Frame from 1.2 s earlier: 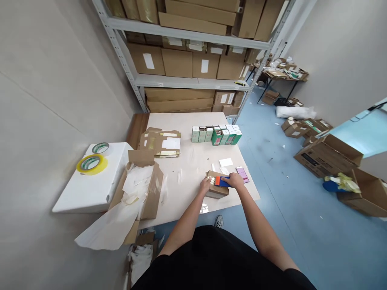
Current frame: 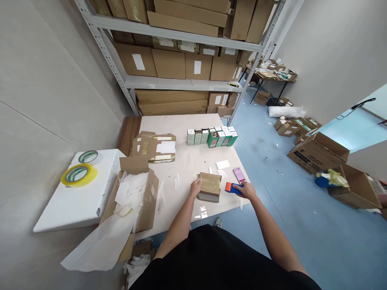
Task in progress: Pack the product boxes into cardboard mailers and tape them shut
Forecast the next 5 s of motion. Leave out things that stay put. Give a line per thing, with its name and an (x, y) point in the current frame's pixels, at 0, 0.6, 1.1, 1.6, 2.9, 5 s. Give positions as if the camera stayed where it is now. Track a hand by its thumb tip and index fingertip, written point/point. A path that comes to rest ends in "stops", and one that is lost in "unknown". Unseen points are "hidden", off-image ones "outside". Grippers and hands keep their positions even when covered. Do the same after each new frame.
small cardboard mailer box: (209, 187) (193, 188) (204, 189) (213, 189) (191, 189) (201, 185)
orange and blue tape dispenser: (235, 189) (195, 183) (204, 186) (233, 186) (194, 186) (229, 188)
left hand: (202, 179)/(203, 181) (186, 177)/(182, 175) (194, 184)/(192, 183) (202, 184)/(202, 184) (184, 183)/(183, 183) (198, 179)/(195, 182)
right hand: (233, 185)/(240, 189) (193, 179)/(200, 181) (202, 182)/(209, 182) (232, 182)/(239, 183) (191, 183)/(199, 181) (222, 182)/(220, 181)

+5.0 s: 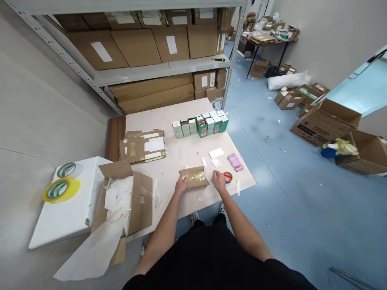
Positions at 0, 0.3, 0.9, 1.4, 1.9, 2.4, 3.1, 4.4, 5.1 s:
small cardboard mailer box: (195, 178) (194, 178) (189, 170) stops
strip of white labels: (216, 153) (216, 153) (216, 153) (216, 153) (216, 152) (219, 149) (216, 147) (211, 161) (211, 161)
white shipping label: hidden hidden hidden hidden hidden hidden (231, 139) (207, 138) (214, 147)
left hand: (188, 175)/(186, 177) (188, 175)/(187, 176) (184, 181)/(175, 167) (208, 155)/(207, 152) (214, 154)/(212, 154) (218, 153)/(217, 152) (218, 140)/(215, 141) (210, 143)/(207, 144) (216, 146)/(211, 144)
right hand: (214, 174)/(212, 173) (199, 175)/(201, 180) (202, 165)/(202, 163) (217, 151)/(217, 148) (220, 159)/(217, 154) (223, 151)/(222, 146) (239, 136)/(238, 139) (218, 146)/(217, 147) (219, 145)/(217, 147)

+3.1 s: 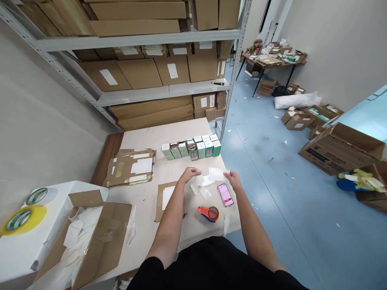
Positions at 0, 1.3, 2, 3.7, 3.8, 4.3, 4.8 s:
strip of white labels: (202, 180) (197, 190) stops
white shipping label: (217, 174) (182, 179) (189, 190) outside outside outside outside
left hand: (202, 174)/(200, 174) (183, 187)/(182, 184) (191, 189)/(187, 184) outside outside outside outside
right hand: (226, 173)/(226, 174) (194, 189)/(193, 189) (193, 190)/(193, 190) outside outside outside unknown

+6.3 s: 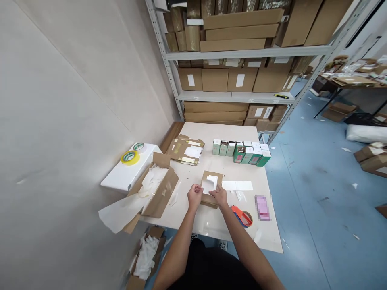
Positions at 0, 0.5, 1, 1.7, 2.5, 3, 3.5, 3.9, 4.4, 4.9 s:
small cardboard mailer box: (211, 188) (211, 188) (211, 188) (208, 187) (197, 184) (201, 174) (182, 187) (99, 272) outside outside
left hand: (203, 188)/(201, 189) (204, 188)/(204, 187) (204, 189)/(203, 188) (204, 197)/(208, 190) (189, 193)/(188, 185) (197, 189)/(191, 181) (181, 212)/(172, 199) outside outside unknown

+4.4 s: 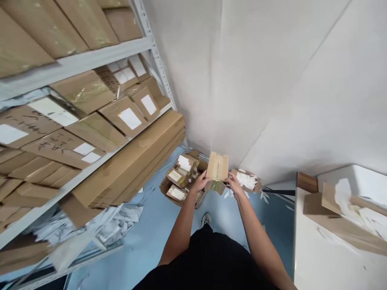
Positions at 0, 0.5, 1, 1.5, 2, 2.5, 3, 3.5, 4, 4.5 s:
small cardboard mailer box: (218, 168) (202, 170) (202, 170) hidden hidden hidden hidden hidden hidden hidden
left hand: (212, 179)/(211, 169) (195, 163)/(188, 154) (234, 169)/(230, 161) (334, 221)/(330, 209) outside outside outside outside outside outside
right hand: (226, 179)/(226, 173) (216, 168)/(219, 164) (250, 181)/(253, 176) (358, 252)/(362, 247) outside outside outside outside outside outside

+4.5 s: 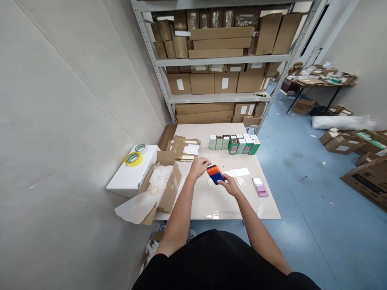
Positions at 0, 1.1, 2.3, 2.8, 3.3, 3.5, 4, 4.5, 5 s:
orange and blue tape dispenser: (216, 174) (182, 162) (130, 177) (129, 174) stops
left hand: (210, 161)/(211, 164) (137, 166)/(133, 157) (117, 177)/(117, 171) (178, 163)/(180, 157) (209, 159)/(211, 153) (216, 155)/(218, 151) (235, 146)/(234, 141) (230, 149)/(230, 145) (230, 149)/(228, 143)
right hand: (218, 181)/(218, 179) (172, 167)/(176, 167) (142, 174)/(141, 169) (197, 167)/(198, 165) (227, 159)/(230, 153) (232, 153)/(235, 147) (239, 149)/(241, 144) (235, 150)/(234, 144) (234, 149)/(234, 148)

